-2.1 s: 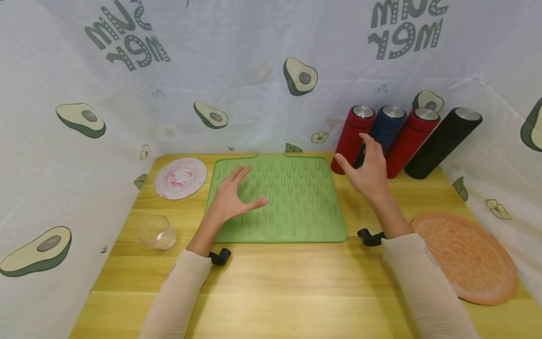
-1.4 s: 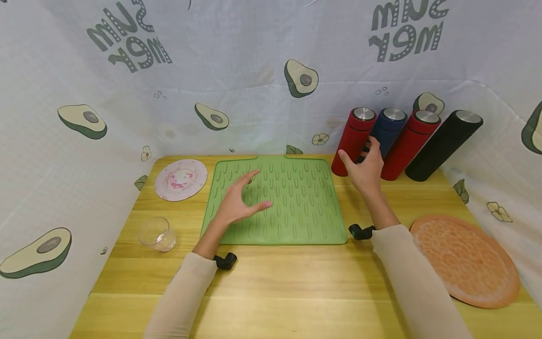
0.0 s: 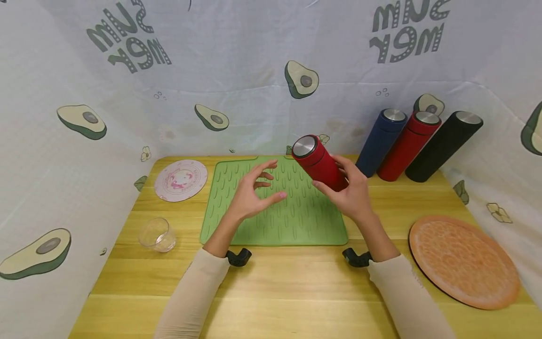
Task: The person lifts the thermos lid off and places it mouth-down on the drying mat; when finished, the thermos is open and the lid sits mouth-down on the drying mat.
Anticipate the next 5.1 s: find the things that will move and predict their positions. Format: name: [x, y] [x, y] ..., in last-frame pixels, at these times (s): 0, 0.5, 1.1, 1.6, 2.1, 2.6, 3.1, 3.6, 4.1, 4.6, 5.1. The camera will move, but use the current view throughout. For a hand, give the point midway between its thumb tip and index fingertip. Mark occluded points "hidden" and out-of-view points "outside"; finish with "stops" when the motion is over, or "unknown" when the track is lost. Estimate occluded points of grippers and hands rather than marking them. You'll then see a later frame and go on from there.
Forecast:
red thermos body: [326, 169] [310, 189] [307, 195] [306, 198] [308, 198] [308, 190] [315, 195] [314, 198] [314, 193] [320, 189] [317, 193]
red thermos lid: [307, 150] [282, 174] [273, 182] [273, 186] [274, 189] [271, 180] [278, 187] [277, 192] [278, 186] stops
left hand: [292, 176] [292, 173] [293, 180] [289, 187] [289, 190] [286, 178] [287, 194] [286, 195] [288, 187] [281, 180] [285, 189]
right hand: [334, 169] [315, 190] [310, 196] [306, 200] [305, 201] [306, 192] [313, 197] [311, 200] [312, 195] [308, 190] [312, 196]

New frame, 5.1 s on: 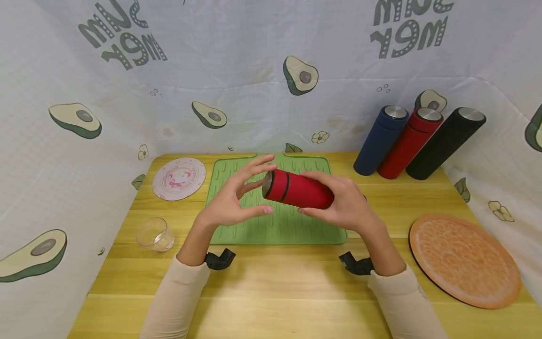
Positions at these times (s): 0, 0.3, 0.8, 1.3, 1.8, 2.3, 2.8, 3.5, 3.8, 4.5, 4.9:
red thermos lid: [274, 185] [273, 189] [274, 187] [273, 188] [277, 187] [276, 188] [275, 187] [275, 193] [276, 192] [274, 188] [261, 181]
left hand: [284, 189] [285, 192] [285, 185] [283, 180] [284, 194] [284, 189] [282, 181] [285, 199] [286, 198] [285, 186] [273, 179]
right hand: [311, 195] [310, 197] [310, 195] [309, 196] [313, 196] [313, 197] [311, 196] [312, 200] [312, 200] [311, 195] [319, 184]

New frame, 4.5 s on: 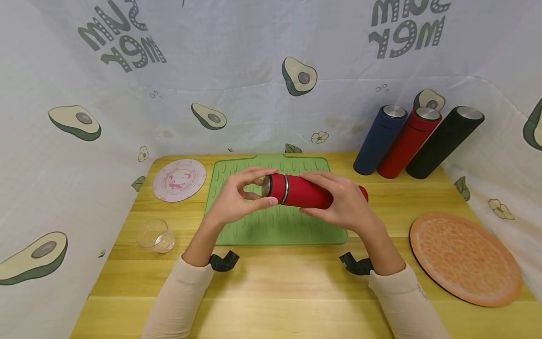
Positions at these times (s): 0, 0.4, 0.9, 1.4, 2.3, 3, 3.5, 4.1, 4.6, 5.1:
red thermos body: [319, 193] [322, 183] [347, 157] [349, 150] [348, 146] stops
red thermos lid: [274, 188] [259, 184] [236, 186] [224, 191] [221, 195] stops
blue thermos body: [376, 145] [376, 145] [376, 145] [376, 145] [376, 145] [376, 145] [376, 145] [373, 146] [373, 149] [372, 162]
blue thermos lid: [393, 115] [393, 115] [393, 115] [393, 115] [393, 115] [393, 115] [393, 115] [388, 117] [390, 122] [382, 126]
left hand: [285, 186] [273, 179] [250, 180] [238, 185] [234, 190] [238, 187] [245, 185] [250, 185] [253, 186] [263, 181]
right hand: [311, 195] [319, 184] [353, 150] [365, 135] [365, 136] [393, 131] [404, 128] [397, 127] [395, 136] [388, 143]

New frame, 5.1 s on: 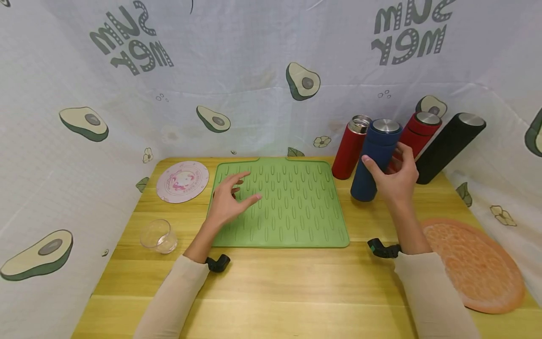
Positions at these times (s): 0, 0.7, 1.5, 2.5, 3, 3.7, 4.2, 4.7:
blue thermos body: [373, 165] [328, 189] [311, 197] [316, 197] [322, 190] [321, 199] [319, 197] [321, 191]
blue thermos lid: [384, 131] [311, 158] [280, 189] [281, 190] [281, 183] [284, 191] [282, 191] [279, 184]
left hand: [266, 183] [289, 176] [300, 191] [299, 192] [294, 181] [295, 199] [291, 195] [287, 181]
right hand: [390, 148] [334, 174] [309, 196] [313, 199] [312, 193] [316, 200] [314, 199] [309, 194]

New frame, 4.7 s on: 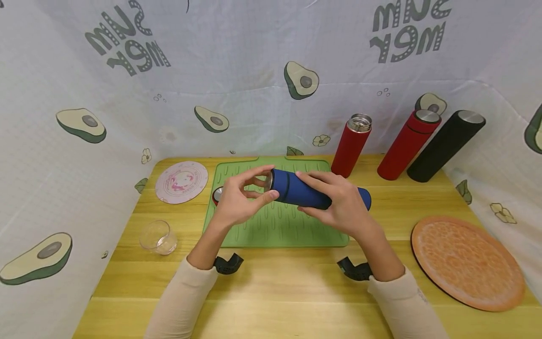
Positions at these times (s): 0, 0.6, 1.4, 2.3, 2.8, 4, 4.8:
left hand: [286, 181] [289, 196] [286, 187] [288, 193] [290, 185] [289, 190] [290, 199]

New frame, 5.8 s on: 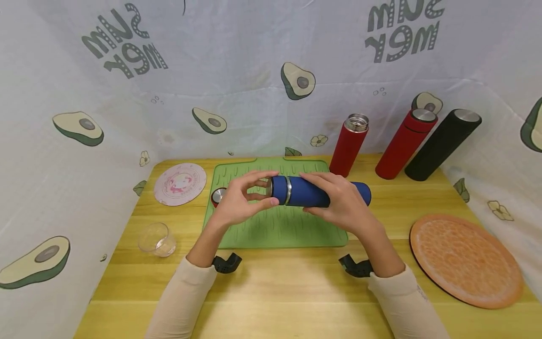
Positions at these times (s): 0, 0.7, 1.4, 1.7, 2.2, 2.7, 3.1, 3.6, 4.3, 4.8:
blue thermos body: [324, 193] [338, 176] [380, 154] [375, 150] stops
blue thermos lid: [278, 190] [260, 181] [242, 186] [243, 191] [248, 197] stops
left hand: [287, 187] [270, 180] [255, 184] [257, 190] [260, 193] [261, 195] [262, 196] [262, 194] [270, 189] [275, 184]
right hand: [313, 194] [344, 176] [396, 142] [393, 137] [391, 135] [394, 136] [401, 139] [425, 141] stops

